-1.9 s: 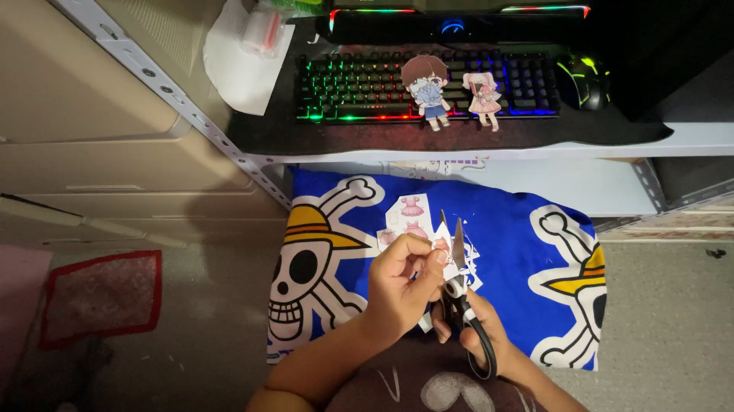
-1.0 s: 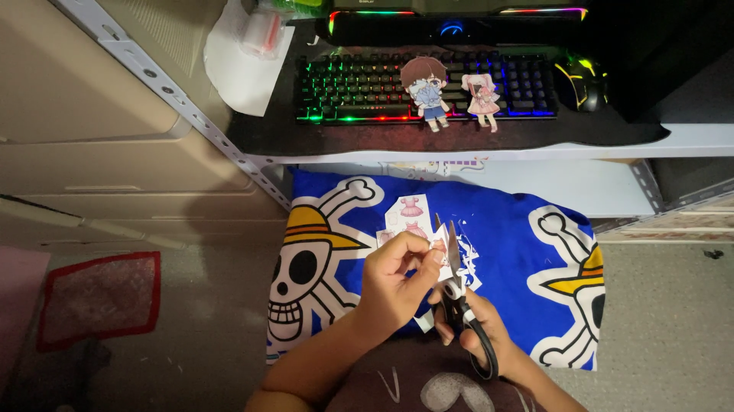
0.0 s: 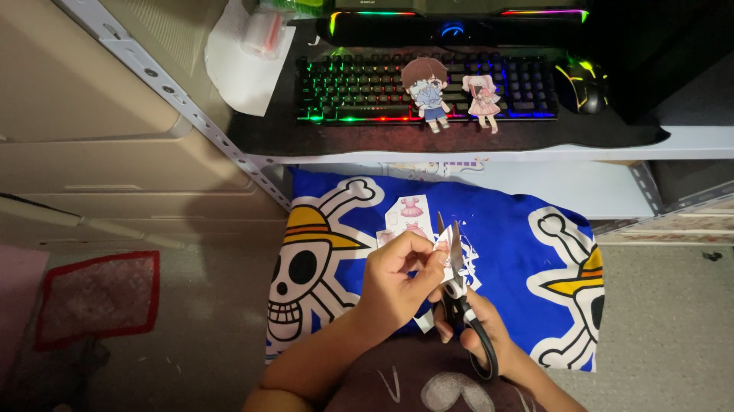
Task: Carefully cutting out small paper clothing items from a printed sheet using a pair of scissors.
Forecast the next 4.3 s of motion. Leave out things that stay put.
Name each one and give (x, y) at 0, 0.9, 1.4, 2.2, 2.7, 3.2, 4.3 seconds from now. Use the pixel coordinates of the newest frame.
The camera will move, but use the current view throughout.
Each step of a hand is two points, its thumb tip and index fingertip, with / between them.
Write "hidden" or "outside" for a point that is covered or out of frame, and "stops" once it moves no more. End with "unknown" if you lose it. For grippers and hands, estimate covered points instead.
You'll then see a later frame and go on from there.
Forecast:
small paper piece with pink clothing print: (444, 250) (443, 252) (446, 257) (445, 258) (444, 264) (446, 267) (449, 268)

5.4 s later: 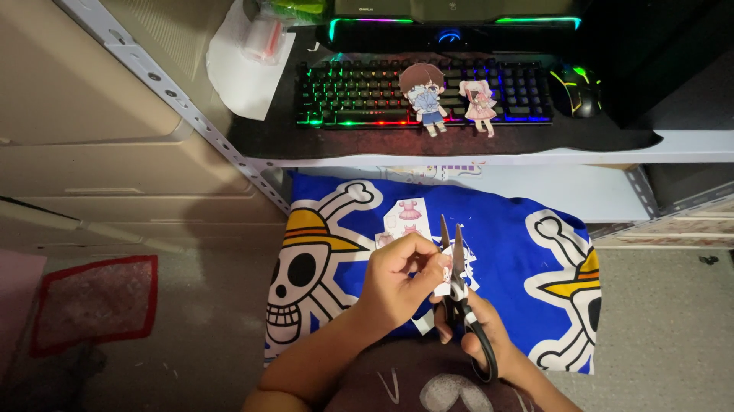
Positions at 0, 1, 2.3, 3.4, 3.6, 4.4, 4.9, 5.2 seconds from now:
small paper piece with pink clothing print: (444, 271) (443, 272) (447, 272) (438, 253) (433, 253) (435, 256) (432, 254) (430, 248)

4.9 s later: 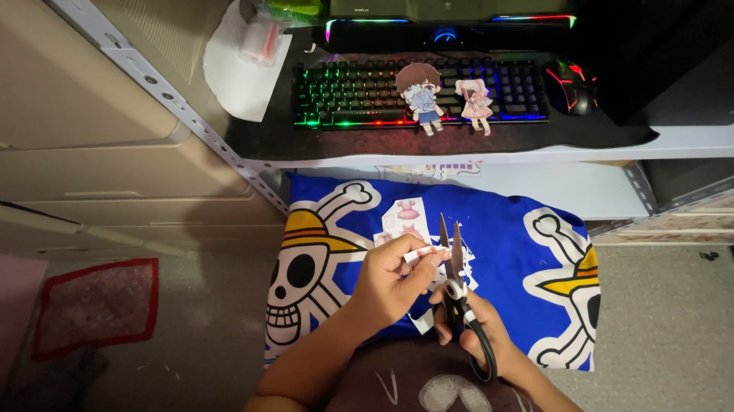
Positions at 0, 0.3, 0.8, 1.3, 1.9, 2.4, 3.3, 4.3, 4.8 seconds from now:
left hand: (436, 259)/(442, 265) (433, 254)/(439, 262) (439, 255)/(425, 271) (439, 255)/(410, 274) (439, 253)/(417, 269) (440, 255)/(417, 273) (445, 267)/(444, 276) (444, 271)/(438, 282) (436, 265)/(442, 269)

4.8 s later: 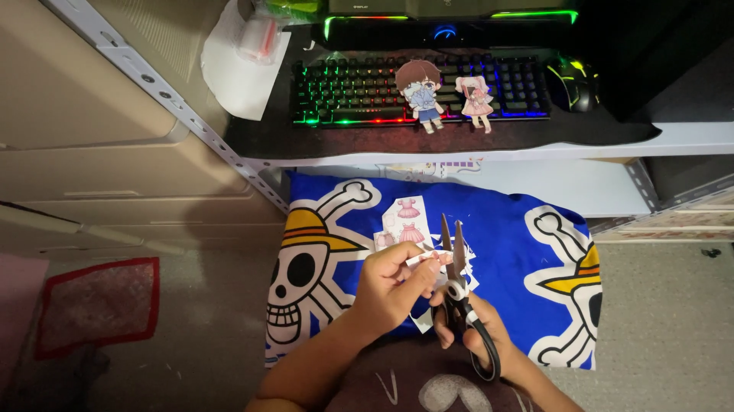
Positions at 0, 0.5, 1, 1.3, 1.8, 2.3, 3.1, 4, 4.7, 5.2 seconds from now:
left hand: (435, 264)/(442, 268) (442, 263)/(430, 273) (443, 261)/(437, 276) (445, 261)/(438, 276) (443, 261)/(439, 273) (443, 261)/(439, 270) (439, 259)/(437, 249) (446, 266)/(431, 248) (447, 266)/(435, 250) (450, 269)/(442, 250)
right hand: (471, 335)/(430, 303) (469, 338)/(429, 305) (470, 342)/(430, 305) (472, 341)/(431, 304) (471, 340)/(433, 305) (471, 340)/(432, 306) (466, 344)/(429, 310) (473, 350)/(432, 306) stops

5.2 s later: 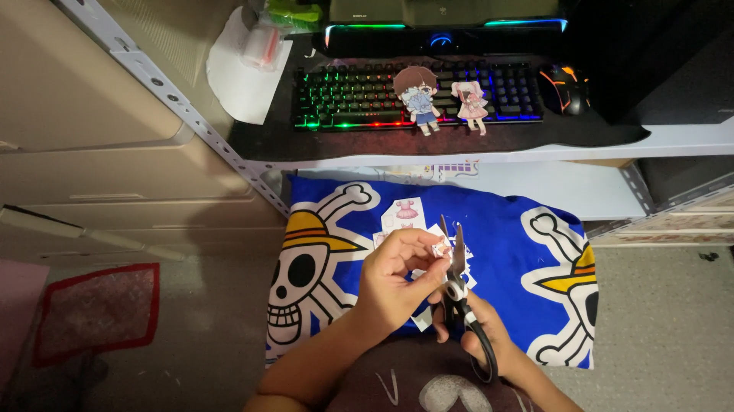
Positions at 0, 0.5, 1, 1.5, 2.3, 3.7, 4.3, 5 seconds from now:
left hand: (446, 264)/(439, 246) (445, 260)/(442, 247) (445, 258)/(444, 250) (442, 260)/(441, 247) (444, 259)/(443, 245) (444, 260)/(446, 256) stops

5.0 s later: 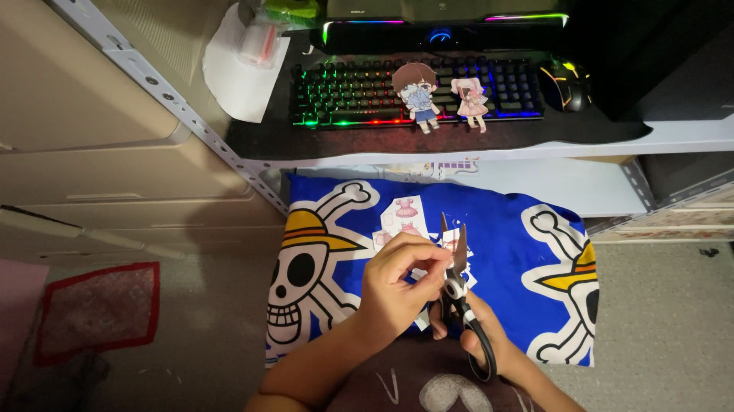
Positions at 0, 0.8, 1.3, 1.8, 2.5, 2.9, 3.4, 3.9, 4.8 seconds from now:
small paper piece with pink clothing print: (451, 244) (446, 241) (444, 241) (451, 260) (446, 262) (443, 261) (443, 260) (442, 259) (439, 254)
left hand: (444, 260)/(448, 256) (444, 261)/(447, 254) (444, 259)/(441, 247) (450, 261)/(446, 246) (447, 261)/(445, 253) (448, 263)/(448, 251) (448, 263)/(448, 251) (445, 263)/(445, 248) (440, 258)/(424, 250)
right hand: (469, 337)/(430, 302) (465, 334)/(430, 294) (465, 334)/(430, 298) (487, 338)/(428, 306) (480, 336)/(427, 306) (481, 331)/(423, 298) (475, 330)/(427, 299) (473, 332)/(430, 299) (468, 333)/(426, 301)

